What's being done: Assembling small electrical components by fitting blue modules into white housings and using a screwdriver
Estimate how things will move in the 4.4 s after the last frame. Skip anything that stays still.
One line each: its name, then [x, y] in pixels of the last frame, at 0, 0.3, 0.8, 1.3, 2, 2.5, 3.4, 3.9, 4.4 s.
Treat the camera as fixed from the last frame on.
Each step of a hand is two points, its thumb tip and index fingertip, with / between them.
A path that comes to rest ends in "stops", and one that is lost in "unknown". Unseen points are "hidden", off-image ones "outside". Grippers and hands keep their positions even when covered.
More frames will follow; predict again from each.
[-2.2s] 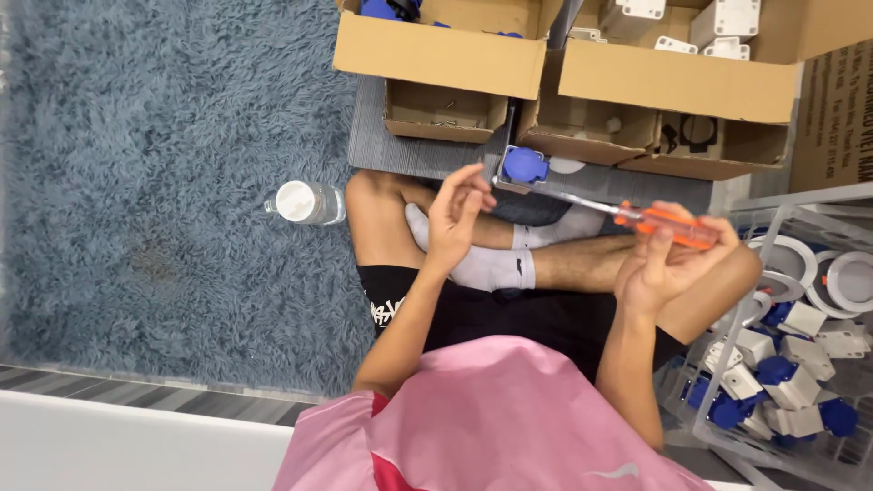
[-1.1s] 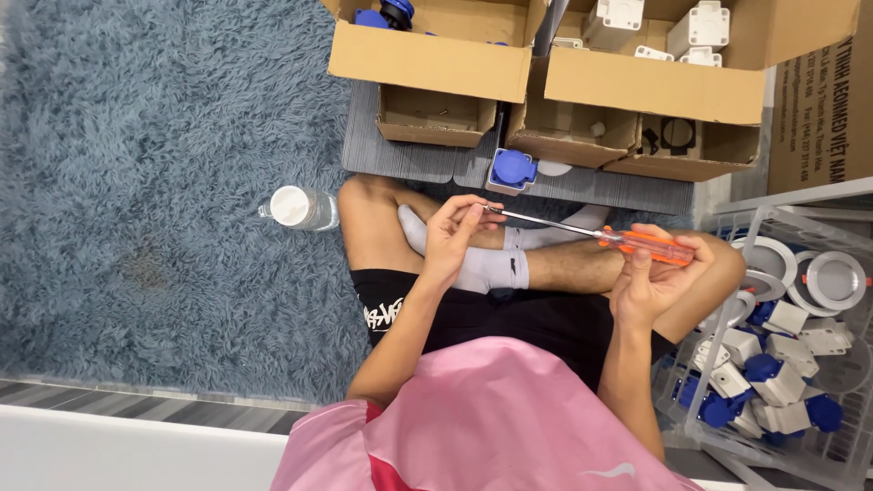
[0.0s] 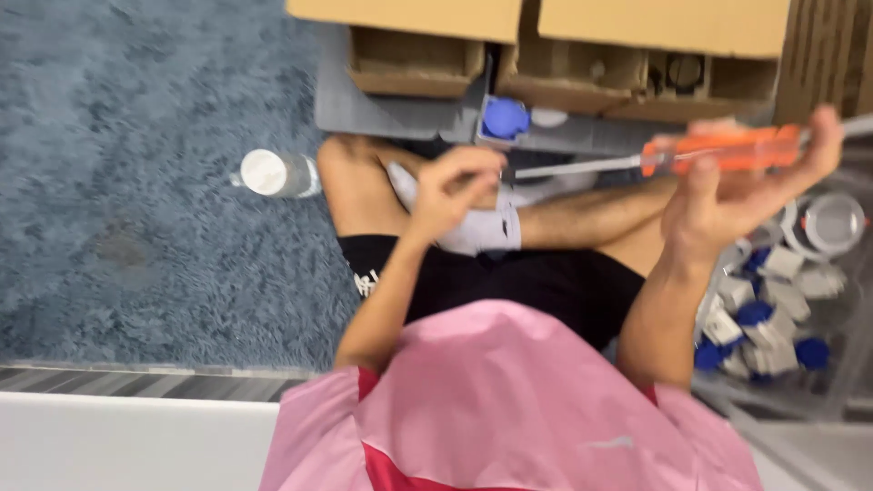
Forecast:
orange-handled screwdriver: [668, 158] [665, 111] [602, 85] [587, 70] [577, 81] [574, 79] [567, 76] [568, 78] [563, 84]
small metal screw: [509, 175] [531, 149] [521, 135] [517, 136] [519, 136] [516, 137] hidden hidden hidden
left hand: [495, 175]/[500, 168] [516, 151]/[503, 114] stops
right hand: [704, 157]/[825, 122] [690, 94]/[793, 50] [596, 78]/[661, 17] [557, 76]/outside [568, 99]/[587, 13] [551, 87]/[571, 13] [566, 91]/outside [517, 83]/[576, 19] [562, 102]/[557, 21]

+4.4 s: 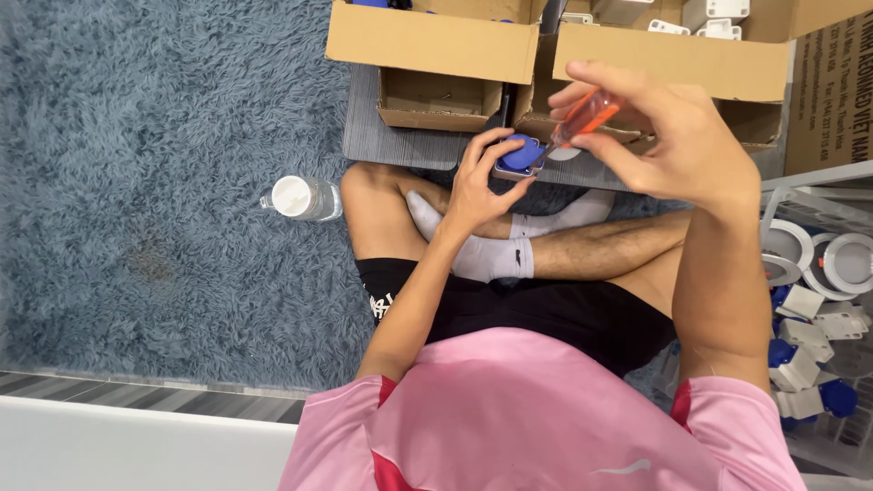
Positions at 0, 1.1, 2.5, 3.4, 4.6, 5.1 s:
orange-handled screwdriver: [576, 123] [575, 121] [588, 117] [524, 88] [617, 209] [618, 218]
small metal screw: hidden hidden hidden hidden [492, 188] [500, 209]
left hand: [530, 176]/[519, 142] [532, 176]/[520, 142] [531, 177]/[520, 143] [530, 171]/[519, 140] [491, 195]/[492, 183] [492, 212]/[497, 205]
right hand: [575, 138]/[570, 69] [545, 126]/[576, 75] [569, 116]/[621, 59] [531, 102]/[560, 85] [658, 224]/[705, 215] [660, 229]/[704, 217]

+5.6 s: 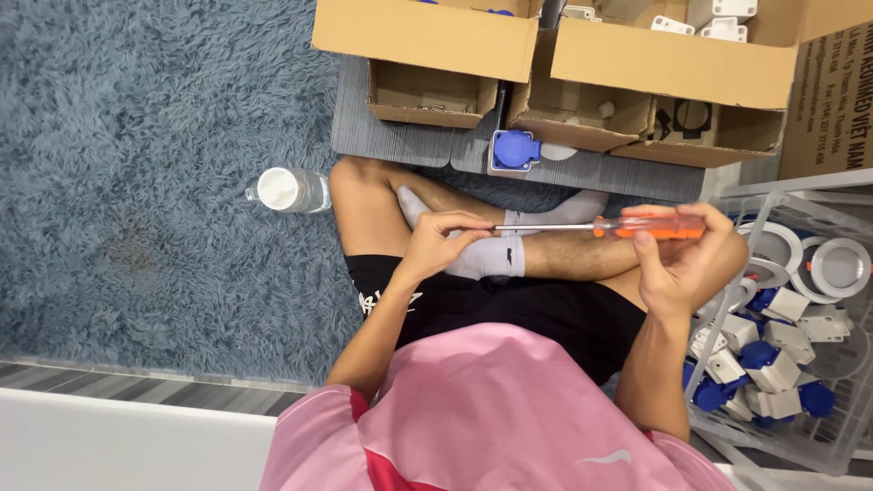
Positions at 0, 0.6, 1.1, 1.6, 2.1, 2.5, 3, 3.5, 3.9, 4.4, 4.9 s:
orange-handled screwdriver: [606, 226] [505, 220] [456, 156] [501, 126] [534, 142] [525, 140] [529, 137] [525, 138] [527, 137] [530, 144] [523, 145]
left hand: [487, 234]/[490, 223] [519, 238]/[519, 191] [493, 172]/[437, 119] [530, 147]/[501, 88] [523, 133]/[566, 97] [518, 126]/[559, 93] [526, 136]/[565, 107] [536, 135]/[559, 108] [525, 134]/[559, 104] [520, 138]/[562, 115] [552, 151]/[563, 112]
right hand: [643, 230]/[685, 213] [502, 234]/[530, 186] [529, 181]/[554, 149] [523, 177]/[543, 148] [511, 172]/[526, 145] stops

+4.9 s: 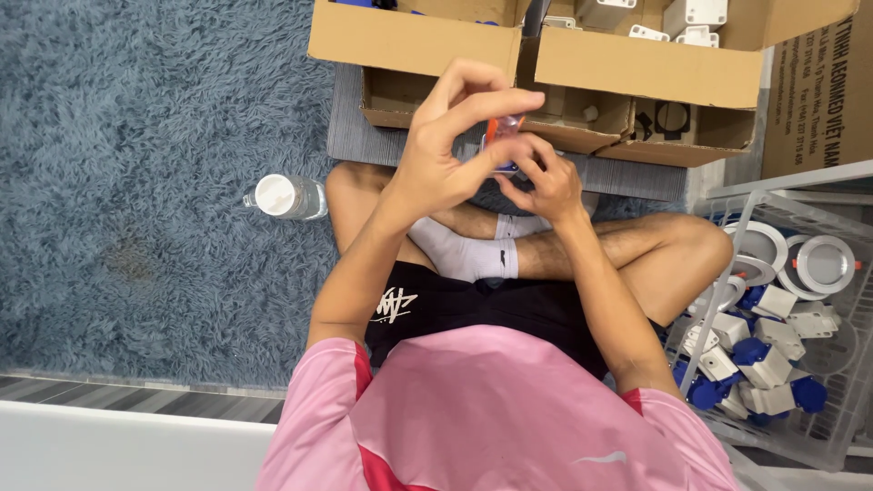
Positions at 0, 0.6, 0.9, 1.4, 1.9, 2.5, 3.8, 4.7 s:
left hand: [529, 137]/[536, 99] [500, 127]/[540, 109] [495, 123]/[539, 104] [520, 145]/[543, 102] [500, 125]/[538, 98] [524, 146]/[540, 103] [500, 128]/[540, 104] [506, 130]/[535, 93]

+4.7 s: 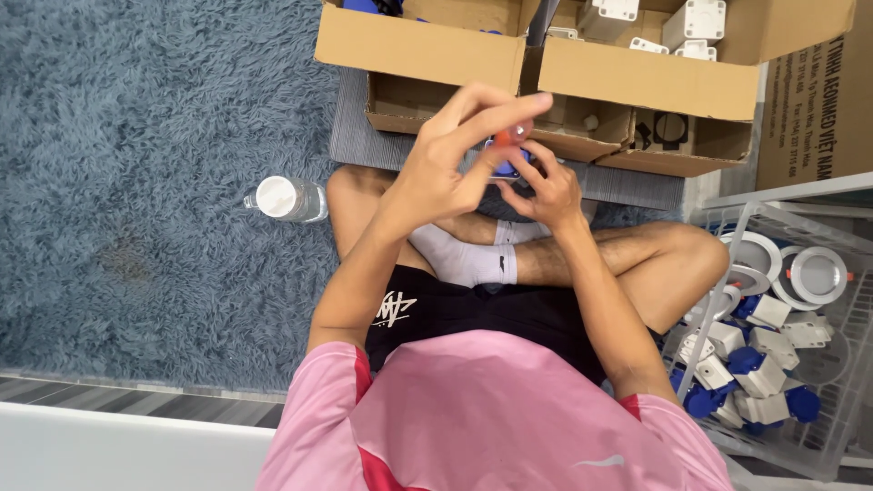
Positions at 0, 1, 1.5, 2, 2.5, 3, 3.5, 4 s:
orange-handled screwdriver: [510, 138] [508, 144] [508, 128] [508, 129] [438, 109] [387, 75] [400, 68] [413, 78]
left hand: [513, 137]/[543, 102] [521, 157]/[526, 103] [502, 141]/[524, 87] [513, 148]/[537, 93] [448, 130]/[377, 72] [391, 93]/[334, 68] [405, 90]/[358, 58] [425, 98]/[372, 68]

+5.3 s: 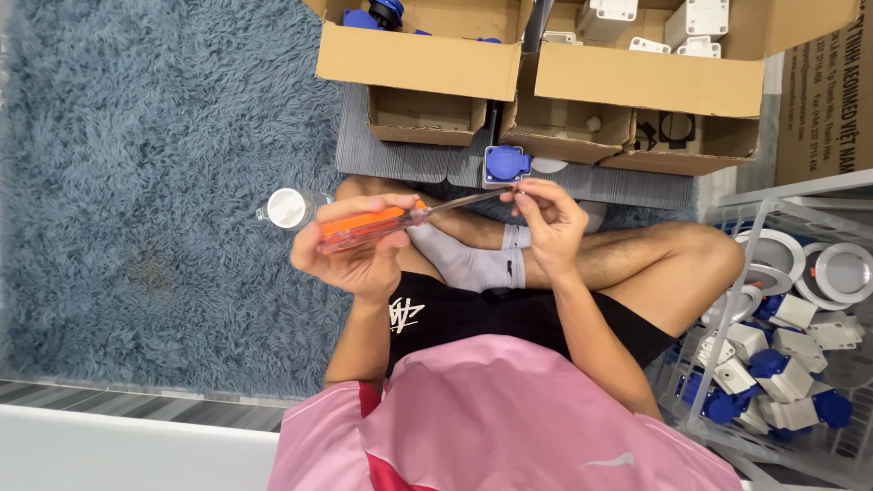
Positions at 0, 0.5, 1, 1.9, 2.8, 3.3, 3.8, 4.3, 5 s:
orange-handled screwdriver: [412, 215] [339, 205] [355, 198] [362, 202] [423, 168] [446, 135] [457, 128] [480, 126] [484, 131]
small metal screw: [514, 188] [451, 159] [484, 158] [489, 176] [479, 182] [483, 153] [485, 166] hidden hidden
left hand: [400, 241]/[306, 231] [323, 231]/[219, 242] [319, 218]/[226, 225] [326, 216]/[235, 220] [438, 169]/[379, 137] [464, 140]/[424, 103] [481, 132]/[448, 100] [506, 137]/[482, 93] [511, 135]/[511, 100]
right hand: [519, 195]/[520, 186] [452, 117]/[444, 112] [499, 161]/[502, 152] [503, 180]/[506, 170] [525, 177]/[531, 163] [474, 191]/[525, 162] [489, 193]/[518, 162] stops

